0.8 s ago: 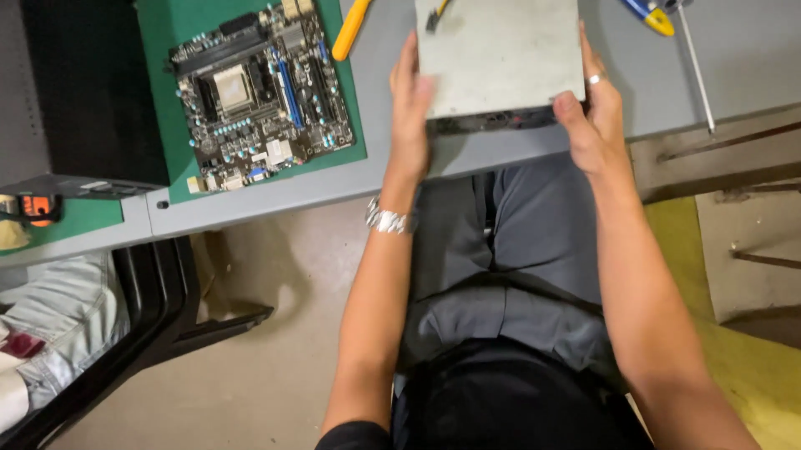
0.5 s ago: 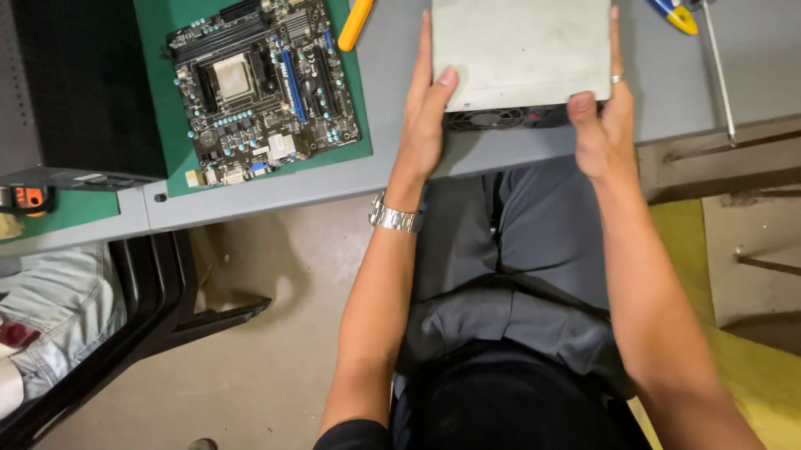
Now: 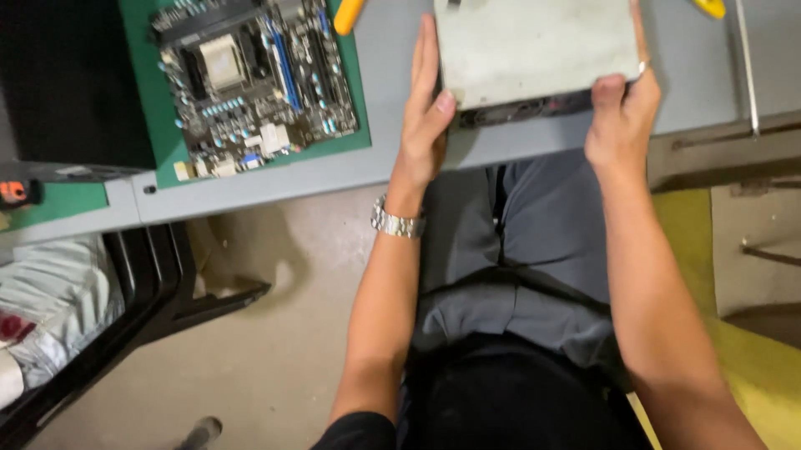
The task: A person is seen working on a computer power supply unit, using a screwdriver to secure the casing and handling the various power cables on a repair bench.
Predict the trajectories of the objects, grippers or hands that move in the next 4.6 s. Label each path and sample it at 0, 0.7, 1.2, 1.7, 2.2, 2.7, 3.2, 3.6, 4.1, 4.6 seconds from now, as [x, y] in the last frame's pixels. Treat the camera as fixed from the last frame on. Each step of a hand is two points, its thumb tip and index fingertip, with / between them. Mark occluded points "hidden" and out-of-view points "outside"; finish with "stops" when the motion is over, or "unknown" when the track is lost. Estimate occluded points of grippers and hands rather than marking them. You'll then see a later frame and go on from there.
grey metal power supply unit with cables: [538, 42] [535, 41] [533, 33] [529, 29] [527, 20] [525, 35] [537, 35] [573, 39] [582, 23] [582, 27]
left hand: [449, 95]/[433, 22] [453, 96]/[428, 28] [452, 97]/[423, 33] [457, 107]/[425, 30] outside outside outside [436, 69]/[456, 50] [479, 76]/[477, 29] [486, 63]/[483, 50]
right hand: [616, 86]/[629, 5] [600, 71]/[626, 3] [597, 83]/[629, 3] [585, 100]/[632, 18] [606, 89]/[623, 11] outside outside [627, 102]/[653, 66] [638, 83]/[665, 25] [627, 87]/[665, 43]

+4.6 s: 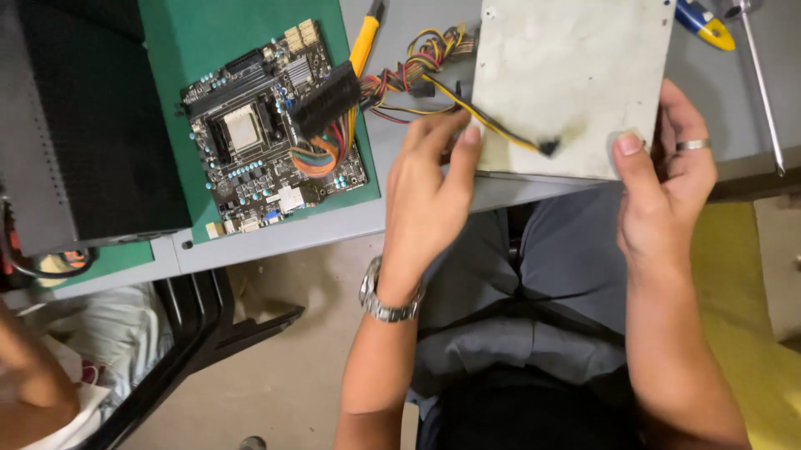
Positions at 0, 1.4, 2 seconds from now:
grey metal power supply unit with cables: [569, 85] [569, 78] [563, 61]
left hand: [472, 134]/[473, 113] [472, 183]/[473, 148] [480, 182]/[473, 144]
right hand: [625, 135]/[663, 87] [649, 143]/[657, 144] [637, 127]/[659, 135]

